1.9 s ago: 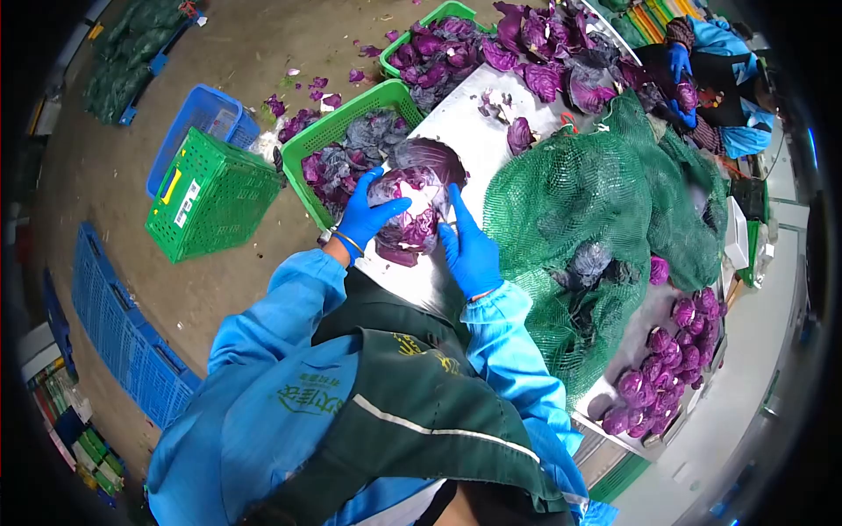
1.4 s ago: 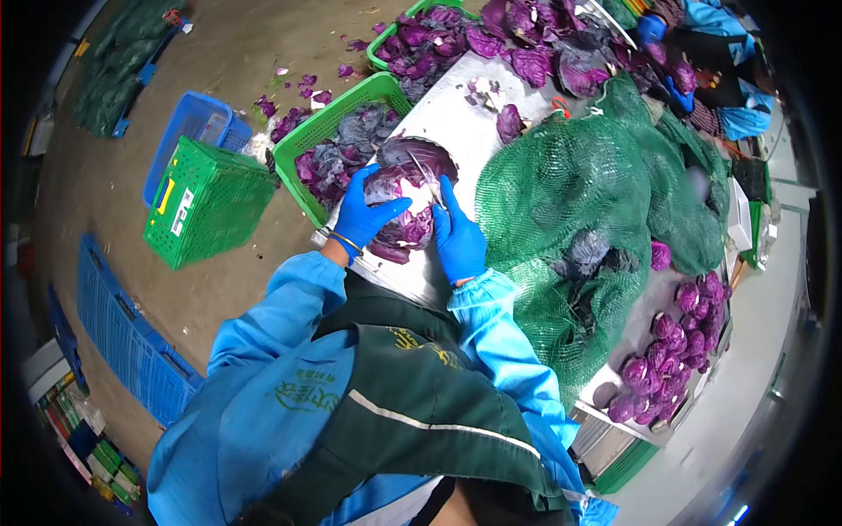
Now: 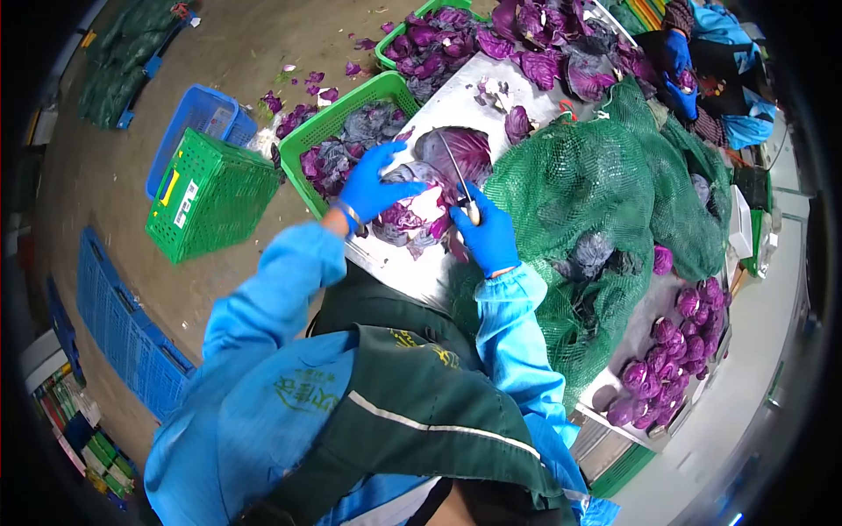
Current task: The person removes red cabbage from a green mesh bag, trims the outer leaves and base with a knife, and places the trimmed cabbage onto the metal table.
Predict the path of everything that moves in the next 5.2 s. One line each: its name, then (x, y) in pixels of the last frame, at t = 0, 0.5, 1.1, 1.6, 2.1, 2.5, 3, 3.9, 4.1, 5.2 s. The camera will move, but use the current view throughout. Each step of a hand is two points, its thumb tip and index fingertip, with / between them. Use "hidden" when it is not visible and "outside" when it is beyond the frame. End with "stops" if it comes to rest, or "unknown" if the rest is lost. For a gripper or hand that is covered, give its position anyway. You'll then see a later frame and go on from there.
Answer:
red cabbage: (412, 204) (419, 202) (421, 202) (417, 201) (426, 200) (429, 203) (411, 206) (425, 198) (433, 196) (421, 196)
knife with wooden handle: (459, 176) (467, 174) (492, 159) (433, 191) (446, 191) (487, 163) (508, 219) (488, 150) (494, 139) (452, 182)
left hand: (418, 198)/(406, 153) (419, 220)/(396, 155) (421, 225)/(402, 160) (424, 218)/(396, 160) (442, 218)/(407, 166) (443, 218)/(398, 171) (418, 222)/(389, 165) (430, 230)/(412, 159) (434, 221)/(415, 155) (443, 222)/(396, 149)
right hand: (449, 213)/(462, 187) (468, 208)/(477, 178) (484, 181)/(488, 173) (443, 223)/(464, 187) (455, 215)/(472, 189) (483, 182)/(487, 179) (501, 240)/(514, 228) (463, 180)/(473, 169) (470, 165)/(479, 163) (446, 211)/(474, 168)

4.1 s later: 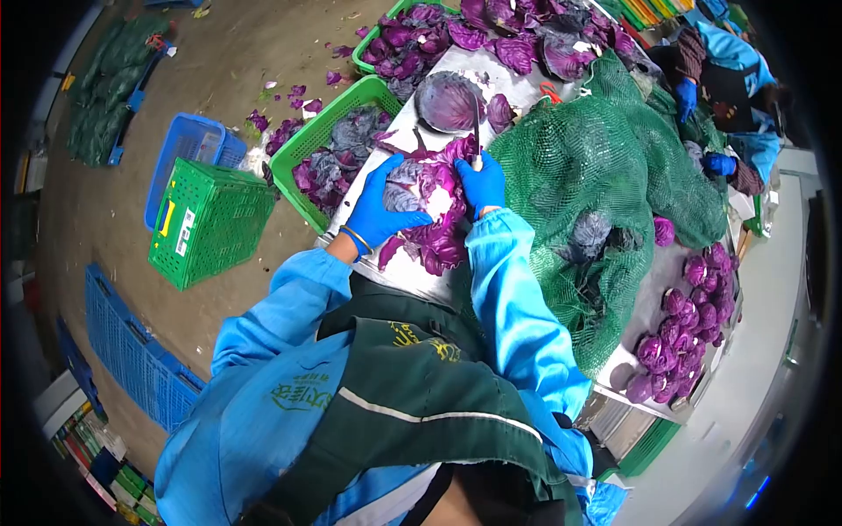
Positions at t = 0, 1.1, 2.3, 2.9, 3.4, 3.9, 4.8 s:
red cabbage: (421, 196) (408, 198) (417, 191) (418, 201) (417, 209) (407, 198) (396, 189)
knife with wooden handle: (476, 131) (437, 180) (447, 177) (467, 186) (489, 174) (444, 177) (489, 175)
left hand: (425, 221)/(398, 158) (434, 221)/(378, 155) (437, 213)/(387, 156) (433, 233)/(388, 166) (421, 245)/(387, 171) (421, 232)/(413, 165) (405, 222)/(376, 157)
right hand: (455, 160)/(465, 157) (435, 210)/(458, 164) (449, 191)/(461, 161) (446, 199)/(468, 165) (475, 181)/(484, 173) (424, 215)/(452, 186) (460, 210)/(461, 200)

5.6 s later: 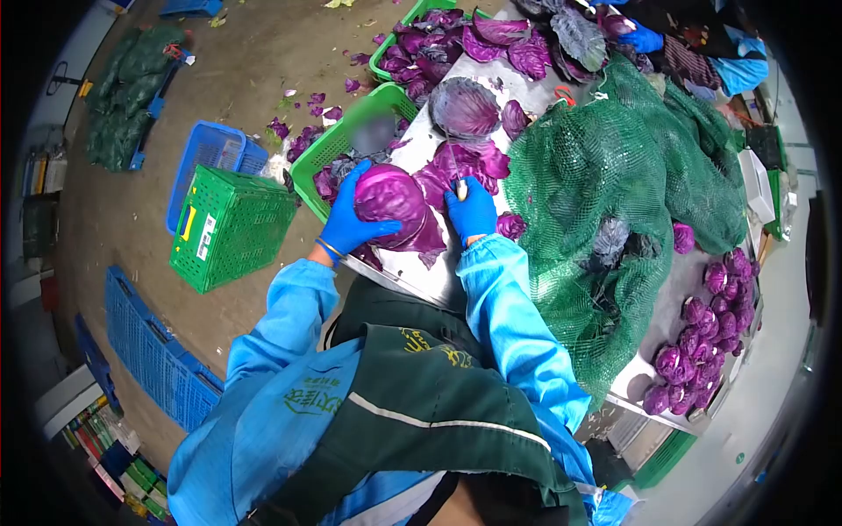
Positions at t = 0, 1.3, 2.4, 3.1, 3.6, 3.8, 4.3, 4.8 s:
red cabbage: (389, 203) (370, 175) (384, 189) (351, 182) (365, 194) (369, 194) (364, 196) (376, 204)
knife with wooden handle: (459, 176) (446, 196) (476, 167) (434, 208) (524, 143) (539, 136) (408, 160) (412, 173)
left hand: (398, 227)/(369, 163) (350, 170)/(351, 159) (359, 184)/(364, 172) (316, 199)/(339, 162) (320, 183)/(354, 170) (325, 184)/(357, 171) (317, 181)/(356, 167) (332, 193)/(362, 184)
right hand: (448, 192)/(460, 188) (434, 206)/(443, 186) (459, 190)/(464, 174) (414, 208)/(418, 215) (505, 156)/(515, 158) (529, 142)/(535, 143) (412, 199)/(423, 157) (419, 209)/(425, 191)

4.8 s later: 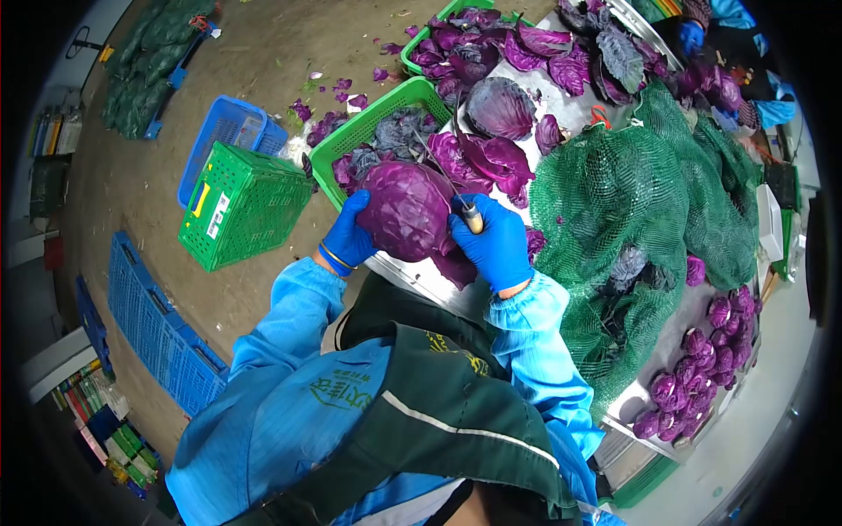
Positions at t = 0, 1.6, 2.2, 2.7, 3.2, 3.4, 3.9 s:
red cabbage: (407, 209) (412, 233) (407, 229) (444, 214) (446, 212) (451, 213) (453, 213)
knife with wooden handle: (449, 183) (588, 198) (560, 184) (512, 204) (496, 200) (482, 189) (532, 192)
left hand: (361, 192)/(391, 185) (387, 230)/(399, 195) (414, 267)/(418, 212) (422, 255)/(419, 192) (450, 234)/(428, 166) (462, 234)/(435, 162) (451, 241)/(440, 166)
right hand: (452, 221)/(459, 203) (549, 214)/(547, 209) (521, 205)/(529, 198) (493, 225)/(483, 224) (479, 231)/(492, 194) (483, 231)/(493, 194) (520, 199)/(522, 191)

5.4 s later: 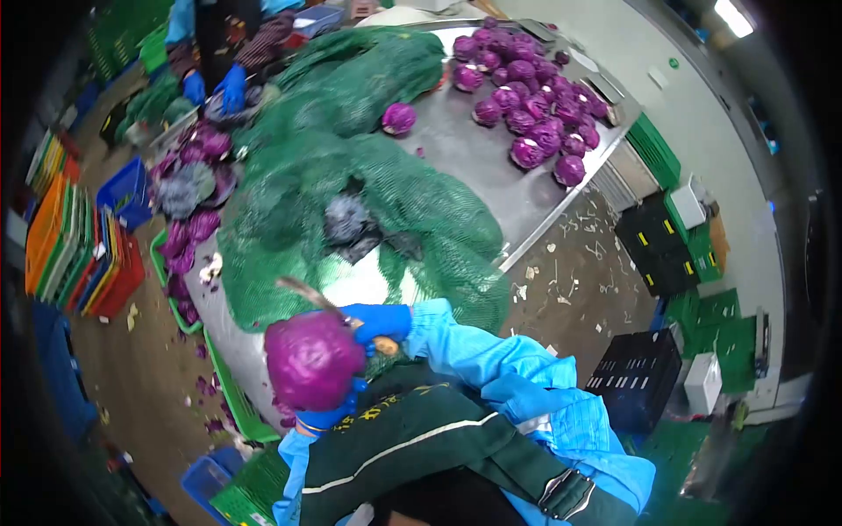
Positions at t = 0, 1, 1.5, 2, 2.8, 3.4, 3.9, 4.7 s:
red cabbage: (313, 359) (518, 208) (565, 171) stops
red cabbage: (346, 218) (344, 215) (346, 252) (251, 381) (259, 377) (248, 414) (264, 372) (262, 366)
knife with wooden handle: (329, 306) (555, 131) (455, 144) (265, 350) (275, 359) (215, 352) (249, 325) (249, 365)
cabbage base with grey leaves: hidden hidden hidden hidden (253, 351) (202, 338) (178, 336) (178, 336)
left hand: (336, 388)/(335, 362) (363, 224)/(320, 209) (335, 245)/(305, 249) (242, 397)/(229, 398) (266, 372)/(239, 387) (245, 442)/(243, 422) (250, 384)/(244, 381) (277, 370)/(237, 360)
right hand: (347, 341)/(318, 329) (562, 116)/(554, 114) (468, 171)/(454, 146) (300, 370)/(269, 342) (293, 374)/(292, 365) (232, 364)/(219, 346) (265, 367)/(261, 330) (268, 361)/(242, 344)

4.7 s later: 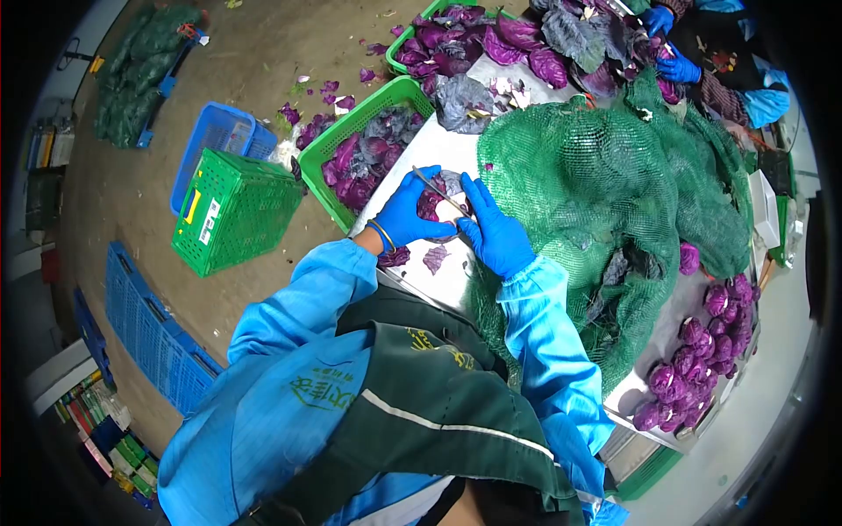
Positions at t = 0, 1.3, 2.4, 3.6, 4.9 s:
red cabbage: (441, 204) (435, 224) (421, 208) (419, 234) (418, 217)
knife with wooden handle: (443, 196) (499, 160) (429, 173) (471, 234) (461, 180)
left hand: (450, 231)/(436, 169) (444, 261)/(419, 189) (435, 236)/(404, 176) (410, 259)/(408, 179) (420, 250)/(413, 180)
right hand: (460, 221)/(467, 179) (494, 171)/(498, 166) (440, 205)/(451, 175) (455, 229)/(459, 215) (442, 210)/(450, 195)

